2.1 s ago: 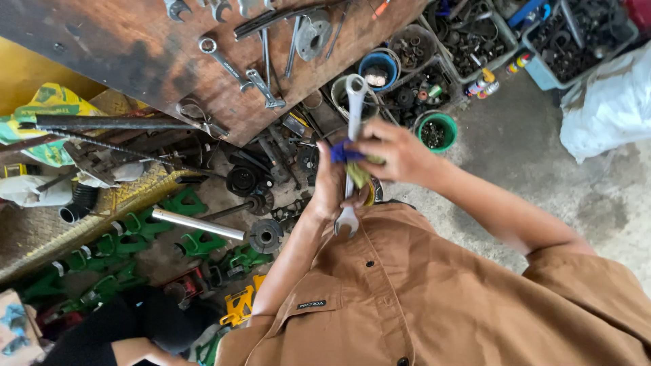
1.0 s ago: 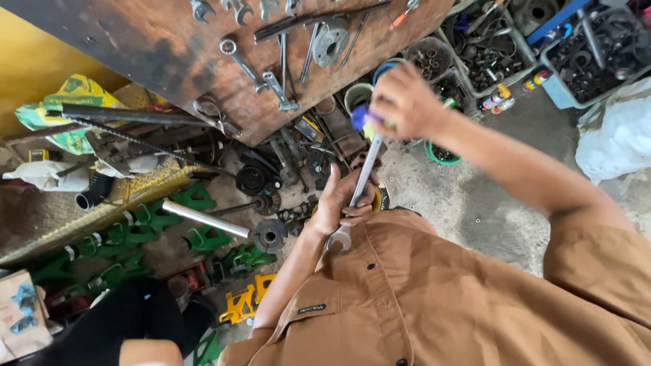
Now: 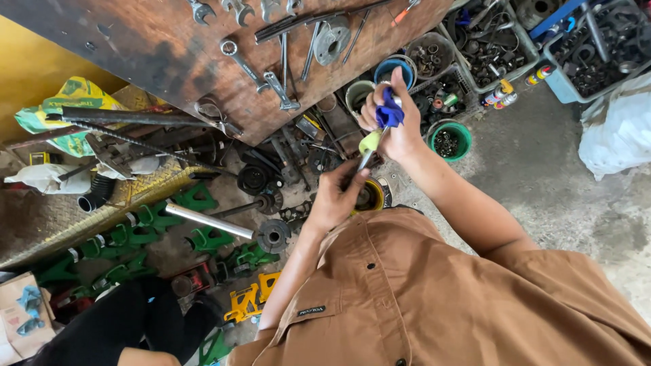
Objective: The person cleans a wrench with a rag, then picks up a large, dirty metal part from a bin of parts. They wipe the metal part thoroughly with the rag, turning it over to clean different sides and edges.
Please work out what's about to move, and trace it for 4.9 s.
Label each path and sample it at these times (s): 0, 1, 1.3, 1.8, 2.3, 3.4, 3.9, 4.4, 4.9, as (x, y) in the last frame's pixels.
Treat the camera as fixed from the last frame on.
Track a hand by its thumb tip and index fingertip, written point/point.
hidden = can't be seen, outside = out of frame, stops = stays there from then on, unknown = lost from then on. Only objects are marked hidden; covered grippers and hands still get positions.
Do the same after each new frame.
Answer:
blue and yellow-green rag: (384, 120) (339, 157) (334, 165) (352, 146) (341, 127) (404, 147) (408, 154) (416, 151) (414, 149)
large bright silver combination wrench: (368, 155) (364, 138) (367, 131) (343, 137) (345, 111) (364, 170) (397, 141) (409, 144) (412, 141)
large grey steel combination wrench: (200, 10) (200, 10) (200, 10) (200, 10) (200, 10) (200, 10) (200, 10) outside outside
left hand: (366, 172)/(364, 164) (335, 180)/(343, 186) (330, 182)/(338, 179) (309, 146)/(339, 145) (351, 155)/(373, 165) (352, 180)/(340, 183) outside unknown
right hand: (401, 72)/(382, 105) (339, 147)/(348, 145) (339, 168)/(343, 161) (348, 114)/(358, 140) (353, 69)/(337, 111) (404, 139)/(405, 126) (385, 160)/(407, 160) (393, 156)/(408, 153) (392, 152)/(405, 151)

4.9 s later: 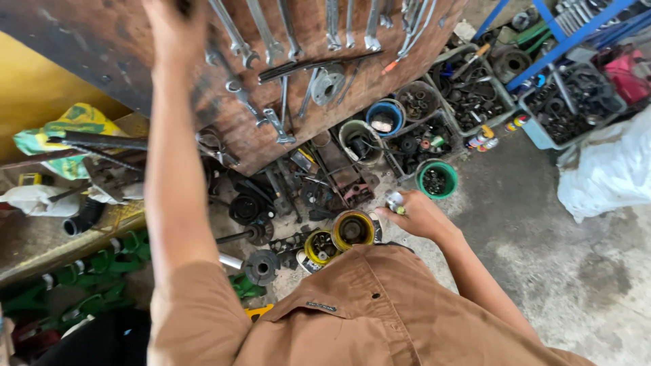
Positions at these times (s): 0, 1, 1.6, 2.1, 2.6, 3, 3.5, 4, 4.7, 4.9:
blue and yellow-green rag: (399, 209) hidden (362, 155) (359, 156) (364, 166) (371, 161) (330, 185) (317, 215) (359, 165) (362, 186)
large bright silver combination wrench: (396, 202) (364, 201) (348, 191) (334, 199) (334, 200) (308, 201) (316, 201) (301, 196) (303, 204) (306, 206)
large grey steel combination wrench: (214, 56) (341, 205) (320, 187) (310, 201) (312, 201) (315, 192) (321, 210) (326, 183) (336, 197) (333, 216)
left hand: (216, 17)/(196, 12) (335, 187)/(344, 194) (350, 217)/(349, 221) (333, 228)/(329, 221) (335, 230)/(331, 229) (319, 219)/(325, 219) (325, 221)/(329, 225) (317, 219)/(323, 222) (314, 226)/(318, 232) (314, 226)/(315, 234)
right hand: (379, 213)/(391, 212) (346, 211)/(345, 214) (339, 160)/(341, 160) (337, 156)/(345, 154) (352, 153)/(357, 155) (377, 162)/(370, 153) (326, 194)/(332, 190) (316, 205)/(325, 205) (357, 150)/(366, 151) (341, 182)/(359, 187)

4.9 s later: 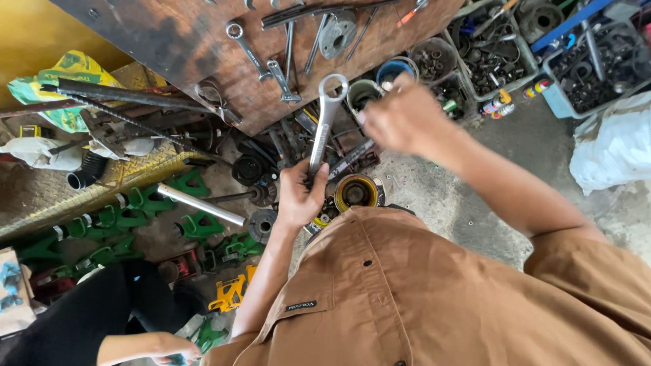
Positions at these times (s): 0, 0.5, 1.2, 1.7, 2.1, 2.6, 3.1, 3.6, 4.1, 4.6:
blue and yellow-green rag: (384, 125) (384, 181) (433, 128) (421, 125) (386, 116) (370, 139) (371, 127) (290, 15) outside outside
large bright silver combination wrench: (319, 144) (325, 141) (360, 180) (339, 177) (310, 152) (304, 128) (332, 85) (272, 158) (259, 178) (261, 176)
large grey steel combination wrench: (361, 151) (357, 170) (402, 166) (384, 164) (365, 150) (344, 145) (341, 117) (302, 178) (291, 191) (293, 190)
left hand: (327, 167)/(328, 176) (319, 159)/(341, 166) (372, 203)/(372, 197) (350, 203)/(348, 194) (325, 177)/(326, 179) (306, 139)/(320, 146) (334, 95)/(347, 110) (272, 163)/(291, 169) (260, 181)/(278, 183) (258, 178)/(278, 180)
right hand: (361, 120)/(380, 127) (361, 145)/(368, 164) (456, 93)/(440, 112) (450, 72)/(427, 107) (400, 102)/(399, 106) (358, 146)/(363, 127) (355, 126)/(355, 129) outside/(272, 4) outside outside

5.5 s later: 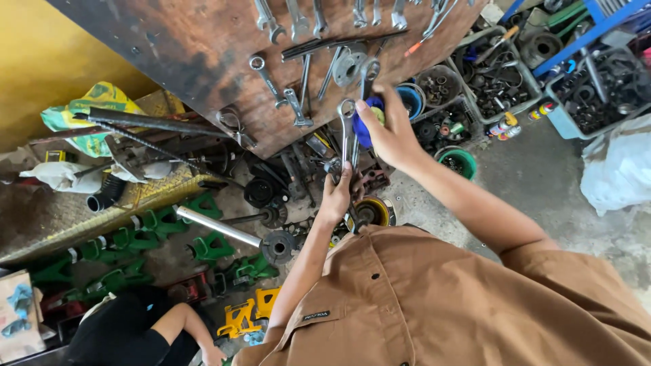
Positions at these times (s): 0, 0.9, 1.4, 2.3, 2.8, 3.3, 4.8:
blue and yellow-green rag: (368, 121) (348, 130) (353, 115) (374, 79) (361, 94) (352, 113) (339, 186)
large bright silver combination wrench: (346, 163) (334, 176) (323, 177) (339, 176) (337, 178) (331, 174) (276, 150)
large grey steel combination wrench: (341, 188) (329, 201) (326, 207) (331, 202) (331, 203) (328, 202) (302, 186)
dark slim combination wrench: (360, 117) (343, 140) (329, 140) (346, 137) (341, 143) (338, 142) (312, 172)
left hand: (346, 163)/(357, 177) (336, 177)/(348, 190) (325, 179)/(336, 194) (341, 180)/(350, 197) (340, 180)/(349, 196) (335, 178)/(345, 193) (298, 146)/(299, 144)
right hand: (362, 106)/(366, 94) (354, 144)/(347, 136) (366, 114)/(362, 102) (385, 50)/(364, 72) (367, 99)/(373, 76) (360, 119)/(355, 116) (335, 187)/(334, 176)

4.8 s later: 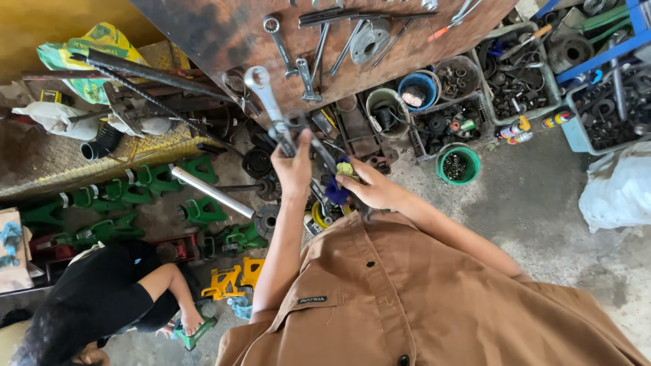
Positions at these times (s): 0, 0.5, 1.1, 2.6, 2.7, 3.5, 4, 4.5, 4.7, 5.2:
blue and yellow-green rag: (341, 178) (346, 173) (301, 176) hidden (234, 31) (316, 186) (305, 93) outside outside outside
large bright silver combination wrench: (283, 132) (230, 149) (242, 160) (229, 214) (230, 210) (245, 160) (229, 182) (234, 184) (233, 185) (248, 182)
large grey steel combination wrench: (304, 173) (268, 179) (259, 192) (256, 230) (259, 227) (266, 179) (235, 56) outside outside outside
dark slim combination wrench: (328, 160) (297, 155) (281, 166) hidden hidden hidden outside outside outside hidden
left hand: (306, 132)/(307, 130) (263, 145)/(267, 145) (272, 156)/(276, 153) (239, 208)/(255, 207) (238, 205)/(255, 206) (253, 151)/(268, 155) (228, 173)/(243, 177) (232, 174)/(245, 180) (230, 173)/(243, 179) (252, 172)/(264, 183)
right hand: (338, 179)/(337, 167) (347, 173)/(348, 157) (291, 184)/(289, 175) unknown

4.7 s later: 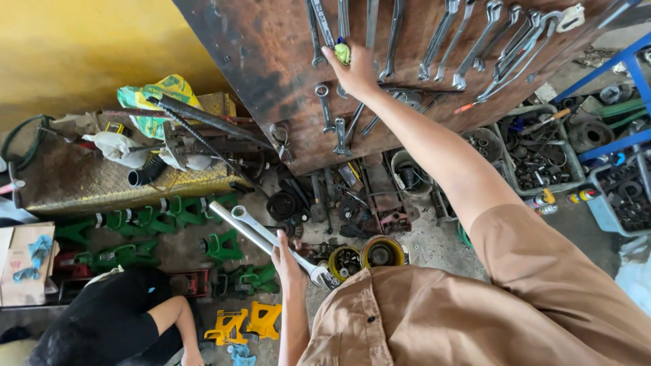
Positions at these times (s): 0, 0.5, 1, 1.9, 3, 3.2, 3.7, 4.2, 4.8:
blue and yellow-green rag: (342, 52) (349, 89) (367, 277) (404, 110) (421, 142) (428, 239) (451, 314) (489, 325) outside
large bright silver combination wrench: (282, 245) (295, 244) (346, 237) (398, 92) (350, 84) stops
large grey steel combination wrench: (323, 22) (469, 124) stops
left hand: (280, 232)/(289, 239) (300, 236)/(309, 246) (354, 246)/(370, 249) (361, 262)/(365, 258) (366, 245)/(372, 249) (372, 244)/(376, 246) (387, 257)/(390, 258) (399, 265)/(402, 264) (567, 272)/(567, 271)
right hand: (323, 50)/(333, 61) (339, 78)/(344, 88) (352, 280)/(355, 273) (391, 102)/(393, 109) (411, 138)/(411, 148) (422, 228)/(423, 233) (452, 303)/(446, 309) (486, 314)/(481, 307) outside

